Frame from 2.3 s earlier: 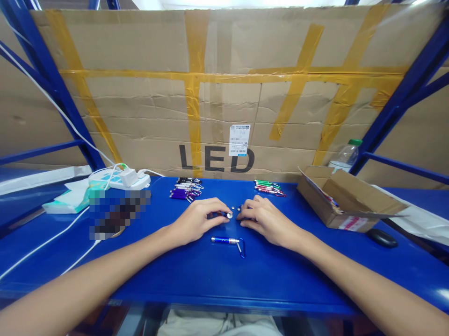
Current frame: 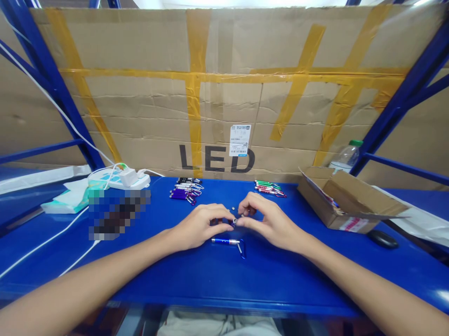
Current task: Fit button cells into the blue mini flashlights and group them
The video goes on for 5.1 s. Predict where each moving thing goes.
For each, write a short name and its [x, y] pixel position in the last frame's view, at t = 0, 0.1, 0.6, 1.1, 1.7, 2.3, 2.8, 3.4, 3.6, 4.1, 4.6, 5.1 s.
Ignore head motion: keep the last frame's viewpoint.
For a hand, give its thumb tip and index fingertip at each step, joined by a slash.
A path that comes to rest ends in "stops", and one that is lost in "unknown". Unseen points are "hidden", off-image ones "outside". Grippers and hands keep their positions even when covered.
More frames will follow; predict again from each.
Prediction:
blue mini flashlight: [228, 221] [228, 218] [229, 219] [229, 215] [227, 214] [226, 219] [227, 215] [228, 212] [229, 213] [231, 216] [230, 219] [227, 218]
silver flashlight end cap: hidden hidden hidden hidden hidden hidden [240, 209] [243, 208] [237, 210] [235, 215] [233, 219] [236, 219]
left hand: [235, 227]/[237, 224] [233, 224]/[235, 221] [230, 223]/[235, 220] [230, 220]/[234, 216] [228, 220]/[232, 215] [231, 226]/[232, 223] [230, 221]/[232, 216] [229, 217]/[232, 210] [230, 218]/[233, 212] [234, 213]/[230, 222] [237, 222]/[228, 226] [231, 220]/[232, 219]
right hand: [236, 220]/[242, 218] [241, 210]/[241, 213] [235, 216]/[240, 218] [248, 211]/[242, 213] [247, 226]/[245, 226] [239, 218]/[237, 222] [246, 205]/[243, 206] [250, 208]/[249, 212] [242, 209]/[239, 210] [244, 216]/[233, 214] [243, 223]/[229, 222] [235, 222]/[242, 213]

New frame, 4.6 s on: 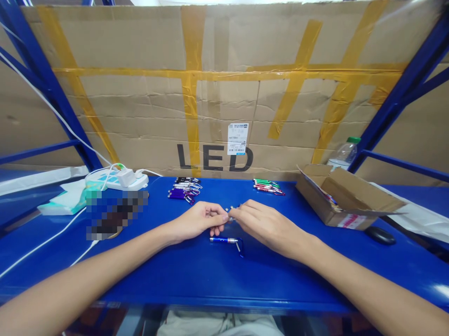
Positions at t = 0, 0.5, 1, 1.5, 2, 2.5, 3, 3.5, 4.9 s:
blue mini flashlight: [227, 217] [224, 217] [223, 211] [224, 211] [229, 217] [222, 211] [220, 211] [215, 202] [222, 212]
blue carabiner clip: hidden hidden hidden hidden hidden hidden hidden [243, 223] [233, 215]
silver flashlight end cap: [231, 217] [233, 218] [234, 211] [233, 211] [236, 217] [234, 211] [232, 212] [224, 199] [228, 213]
left hand: [235, 221]/[226, 225] [228, 219]/[230, 218] [227, 214]/[230, 210] [233, 213]/[229, 214] [226, 220]/[232, 217] [229, 213]/[229, 212] [228, 212]/[229, 210] [223, 200]/[224, 203] [230, 215]/[229, 214]
right hand: [240, 222]/[227, 221] [232, 221]/[239, 212] [232, 214]/[237, 212] [239, 214]/[236, 215] [232, 220]/[237, 223] [235, 214]/[236, 220] [240, 204]/[243, 214] [250, 222]/[247, 223] [234, 220]/[233, 215]

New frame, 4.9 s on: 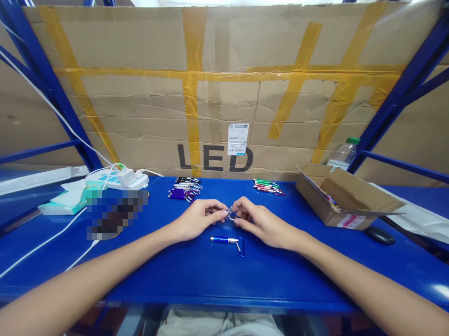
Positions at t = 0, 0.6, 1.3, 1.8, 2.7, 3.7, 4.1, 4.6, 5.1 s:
blue mini flashlight: [222, 212] [225, 215] [223, 217] [222, 214] [222, 214] [223, 235] stops
blue mini flashlight: hidden hidden hidden hidden hidden hidden [213, 210] [224, 212] [226, 215]
blue carabiner clip: [234, 215] [235, 218] [235, 212] [235, 211] [242, 210] [242, 231] stops
silver flashlight end cap: [229, 213] [231, 216] [233, 217] [232, 215] [231, 214] [234, 234] stops
left hand: [230, 214]/[229, 214] [233, 218]/[232, 217] [232, 221]/[230, 217] [231, 218]/[228, 213] [225, 217]/[228, 213] [230, 223]/[229, 229] [213, 211]/[213, 208] [227, 217]/[227, 213] [227, 219]/[230, 215]
right hand: [235, 219]/[233, 214] [233, 225]/[243, 232] [233, 216]/[240, 227] [235, 217]/[237, 226] [242, 208]/[247, 218] [241, 210]/[240, 216] [241, 217]/[225, 209] [239, 220]/[232, 220] [240, 219]/[243, 222]

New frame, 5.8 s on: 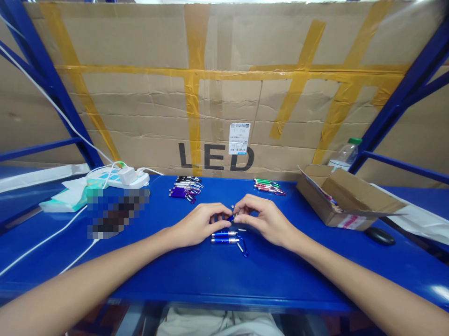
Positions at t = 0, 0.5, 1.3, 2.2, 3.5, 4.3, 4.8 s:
blue mini flashlight: [227, 217] [227, 217] [227, 219] [227, 219] [221, 206] [225, 214] [226, 218]
silver button cell: [232, 207] [232, 207] [232, 207] [232, 207] hidden [231, 213] [231, 217]
left hand: [231, 223]/[233, 219] [232, 222]/[233, 218] [234, 224]/[237, 220] [232, 223]/[235, 220] [225, 213]/[227, 208] [228, 218]/[231, 214] [231, 223]/[233, 220]

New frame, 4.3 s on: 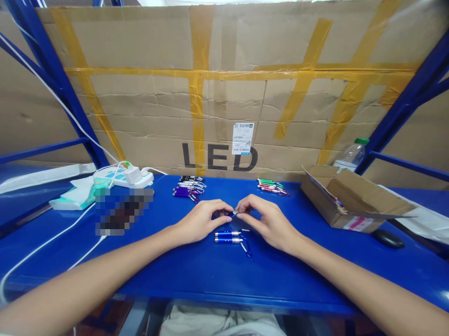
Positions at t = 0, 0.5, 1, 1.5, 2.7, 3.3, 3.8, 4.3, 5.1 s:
blue mini flashlight: [229, 214] [229, 217] [229, 213] [228, 212] [231, 218] [233, 220] [237, 222] [238, 220] [238, 215]
left hand: [232, 218]/[235, 214] [234, 223]/[237, 220] [232, 218]/[236, 214] [231, 217]/[235, 213] [235, 222]/[239, 217] [236, 225]/[240, 220] [240, 227]/[242, 223] [239, 224]/[242, 220] [239, 222]/[240, 216]
right hand: [239, 213]/[241, 215] [237, 218]/[238, 219] [247, 212]/[239, 209] [245, 215]/[244, 218] [240, 215]/[239, 219] [240, 218]/[238, 222] [239, 220]/[240, 224] [239, 218]/[240, 220] [247, 205]/[243, 199]

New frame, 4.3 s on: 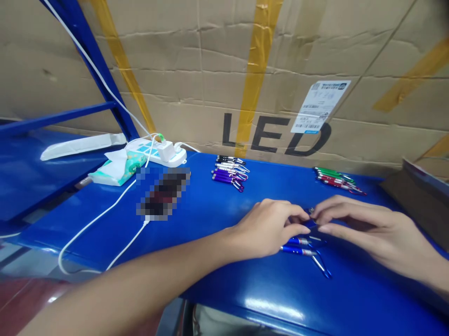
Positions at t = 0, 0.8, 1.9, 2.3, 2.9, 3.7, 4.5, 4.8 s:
blue mini flashlight: [307, 224] [307, 218] [293, 205] [295, 208] [304, 212] [312, 220] [286, 201] [290, 205]
silver flashlight end cap: hidden hidden [315, 201] [315, 208] [316, 213] [324, 224] [299, 202] [304, 206]
left hand: [312, 232]/[313, 225] [310, 228]/[309, 219] [294, 215]/[300, 199] [296, 216]/[299, 209] [303, 212]/[307, 211] [315, 222]/[312, 218] [301, 204]/[295, 202] [307, 207]/[297, 206]
right hand: [323, 228]/[319, 228] [330, 209]/[320, 198] [317, 204]/[313, 203] [322, 209]/[312, 204] [328, 218]/[317, 216] [327, 226]/[322, 219] [322, 216]/[322, 213] [319, 212]/[322, 219]

